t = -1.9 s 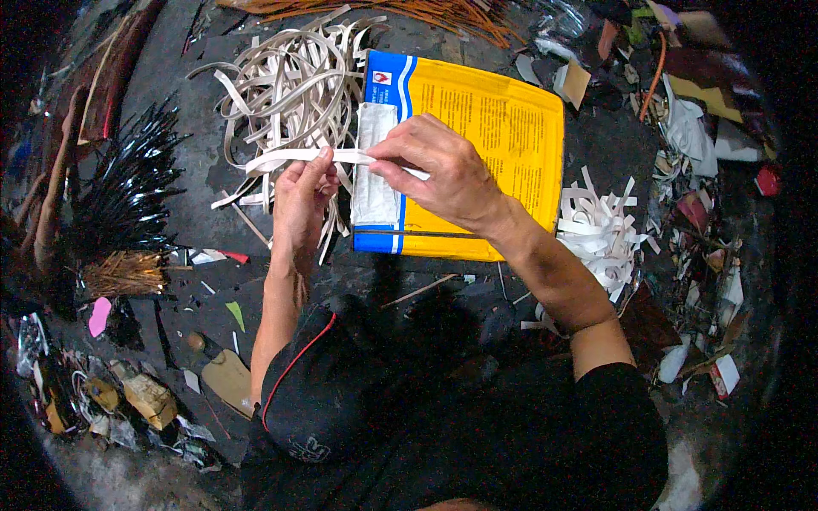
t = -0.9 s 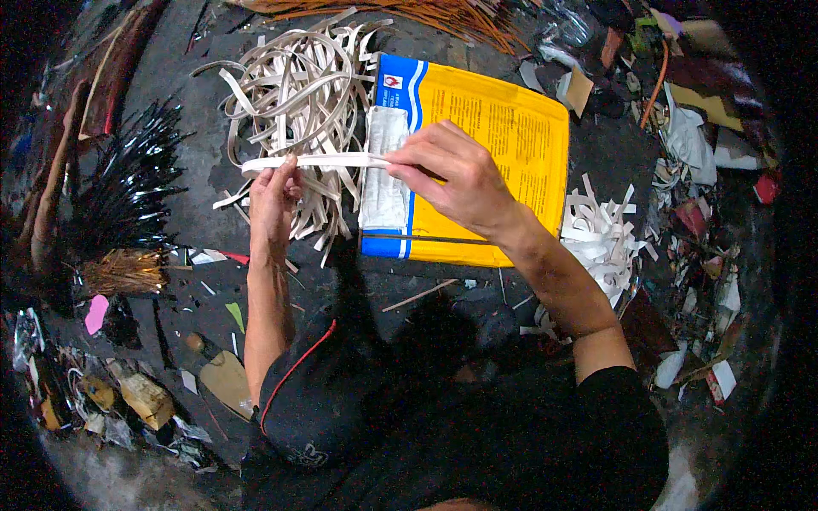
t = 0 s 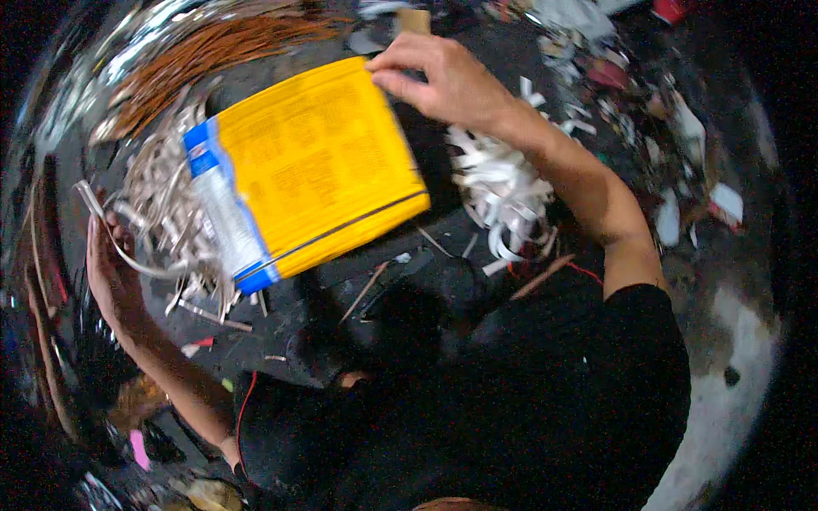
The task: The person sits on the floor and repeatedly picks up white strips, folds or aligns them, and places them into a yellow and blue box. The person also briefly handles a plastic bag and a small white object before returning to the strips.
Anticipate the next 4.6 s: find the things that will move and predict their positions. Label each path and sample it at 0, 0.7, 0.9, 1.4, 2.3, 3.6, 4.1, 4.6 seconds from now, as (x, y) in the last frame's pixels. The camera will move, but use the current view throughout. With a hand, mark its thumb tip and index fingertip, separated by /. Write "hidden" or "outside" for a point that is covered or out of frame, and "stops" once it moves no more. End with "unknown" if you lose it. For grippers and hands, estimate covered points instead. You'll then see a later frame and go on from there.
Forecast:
white strip: (125, 255) (143, 198) hidden hidden hidden hidden hidden hidden
white strip: hidden (494, 150) (507, 114) (421, 194) (342, 165) (332, 172) (334, 173) (282, 201)
left hand: (96, 222)/(100, 202) (155, 231)/(158, 210) (160, 225)/(163, 202) (340, 246)/(329, 249) (217, 224)/(216, 226) (213, 222)/(225, 224) (210, 226)/(218, 226) (174, 248)/(194, 236)
right hand: (383, 82)/(379, 68) (497, 167)/(495, 160) (512, 115)/(512, 119) (440, 194)/(435, 183) (230, 211)/(220, 202) (239, 224)/(226, 216) stops

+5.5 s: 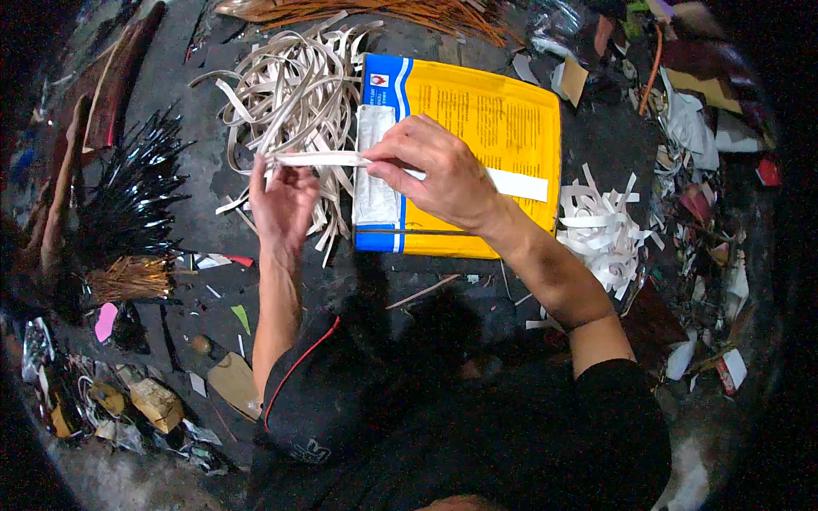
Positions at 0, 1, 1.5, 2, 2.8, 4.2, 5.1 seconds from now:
white strip: (412, 172) (359, 156) (342, 159) (328, 160) (284, 151) (335, 142) hidden
left hand: (271, 156)/(297, 154) (334, 156)/(344, 165) (310, 158)/(312, 166) (294, 160)/(297, 167) (226, 145)/(228, 134) (358, 266)/(321, 257) (404, 159)/(386, 161)
right hand: (377, 171)/(373, 156) (374, 166)/(376, 155) (379, 170)/(381, 160) (375, 168)/(377, 158) (398, 176)/(395, 163) (338, 83)/(336, 79) (349, 77)/(350, 73)

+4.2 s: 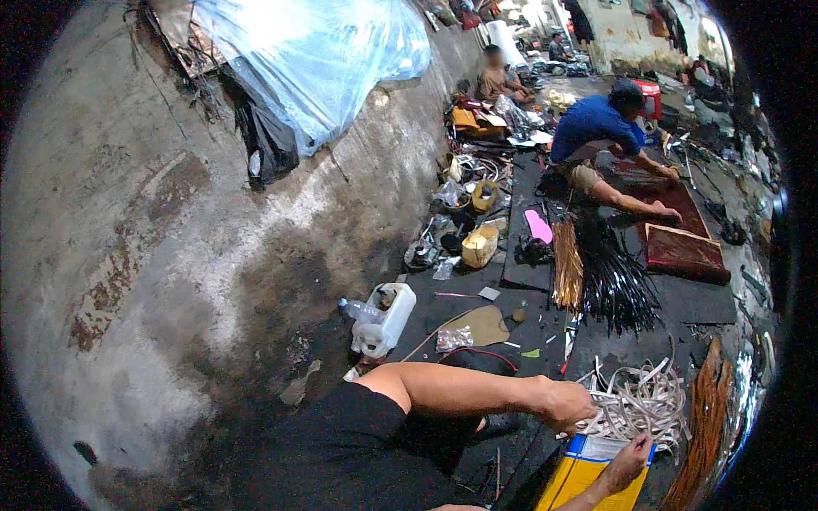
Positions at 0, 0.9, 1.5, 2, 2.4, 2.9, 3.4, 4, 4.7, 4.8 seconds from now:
beige sheet cutout: (478, 327) (478, 327) (478, 327) (478, 327) (478, 327) (471, 330) (466, 321) (459, 304) (480, 158) (459, 121)
left hand: (569, 433)/(578, 417) (614, 453)/(614, 447) (642, 459)/(640, 448) (592, 466)/(599, 456) (579, 455)/(597, 434) (498, 347)/(493, 329) (468, 327)/(466, 326) (446, 304)/(444, 303) (450, 128)/(451, 136) (426, 96)/(428, 104)
right hand: (646, 435)/(648, 435) (648, 438)/(650, 439) (650, 438)/(652, 439) (650, 440)/(650, 441) (650, 437)/(649, 437) (648, 438)/(649, 442) (650, 445)/(649, 448) (601, 504)/(614, 506) (572, 463)/(573, 472) (575, 468)/(575, 475)

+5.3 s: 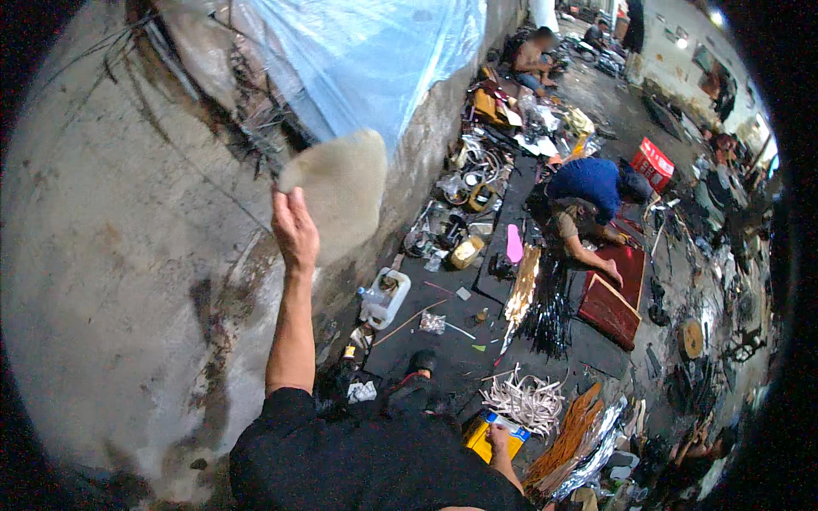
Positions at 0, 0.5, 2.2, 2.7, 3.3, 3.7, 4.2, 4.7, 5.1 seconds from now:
beige sheet cutout: (335, 192) (304, 175) (247, 102) (257, 65) (251, 68) (250, 68) (273, 64) stops
left hand: (296, 190)/(298, 192) (254, 177)/(257, 180) (226, 109)/(218, 114) (232, 68)/(224, 68) (232, 68)/(224, 70) (227, 72)/(223, 73) (252, 73)/(250, 71) stops
right hand: (491, 422)/(489, 427) (444, 281)/(448, 271) (300, 82)/(314, 75) (312, 74)/(314, 74) (269, 97)/(275, 74) (266, 101)/(274, 73) (266, 92)/(271, 67) stops

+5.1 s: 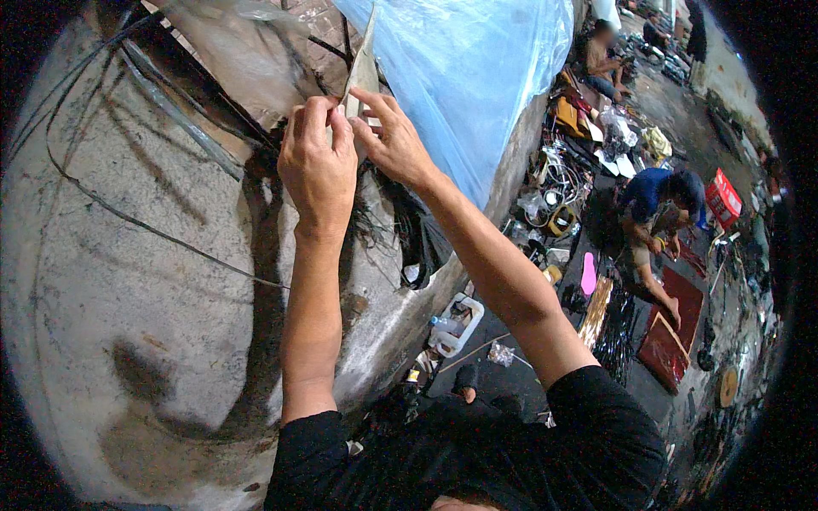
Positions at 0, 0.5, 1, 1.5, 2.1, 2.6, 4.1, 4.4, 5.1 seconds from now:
beige sheet cutout: (363, 79) (357, 85) (340, 82) (333, 80) (341, 67) (347, 58) (337, 121) (333, 158) (338, 154)
translucent plastic bag: (245, 54) (241, 64) (234, 62) (220, 68) (254, 91) (262, 98) (289, 90) (283, 94) (267, 72)
left hand: (337, 111)/(332, 109) (319, 114)/(313, 108) (279, 109)/(269, 116) (216, 128)/(242, 111) (319, 185)/(332, 162) (345, 202)/(352, 183) (371, 195)/(353, 195) (365, 215)/(363, 199) (357, 211)/(343, 189)
right hand: (353, 126)/(356, 90) (343, 136)/(356, 93) (342, 138)/(353, 92) (345, 137)/(350, 91) (318, 138)/(354, 77) (310, 105)/(323, 84) (372, 67)/(358, 54) (336, 105)/(327, 100) (370, 146)/(363, 120)

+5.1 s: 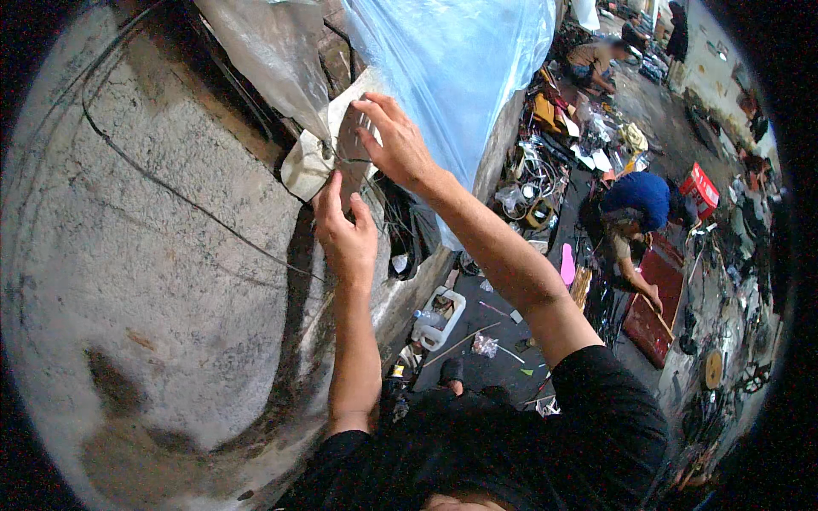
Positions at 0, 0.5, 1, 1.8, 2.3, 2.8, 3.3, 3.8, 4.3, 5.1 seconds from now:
left hand: (353, 195)/(338, 174) (360, 201)/(347, 177) (347, 213)/(341, 204) (347, 212)/(336, 207) (356, 224)/(345, 234) (441, 321)/(434, 321) (432, 409)/(430, 404) (455, 417)/(454, 407) (463, 401)/(461, 395) (547, 431)/(541, 421)
right hand: (366, 131)/(361, 105) (379, 169)/(382, 143) (359, 200)/(374, 179) (357, 195)/(374, 179) (372, 232)/(389, 204) (476, 374)/(487, 362) (472, 440)/(471, 443) (471, 467)/(471, 463) (452, 460)/(451, 455) (507, 488)/(506, 489)

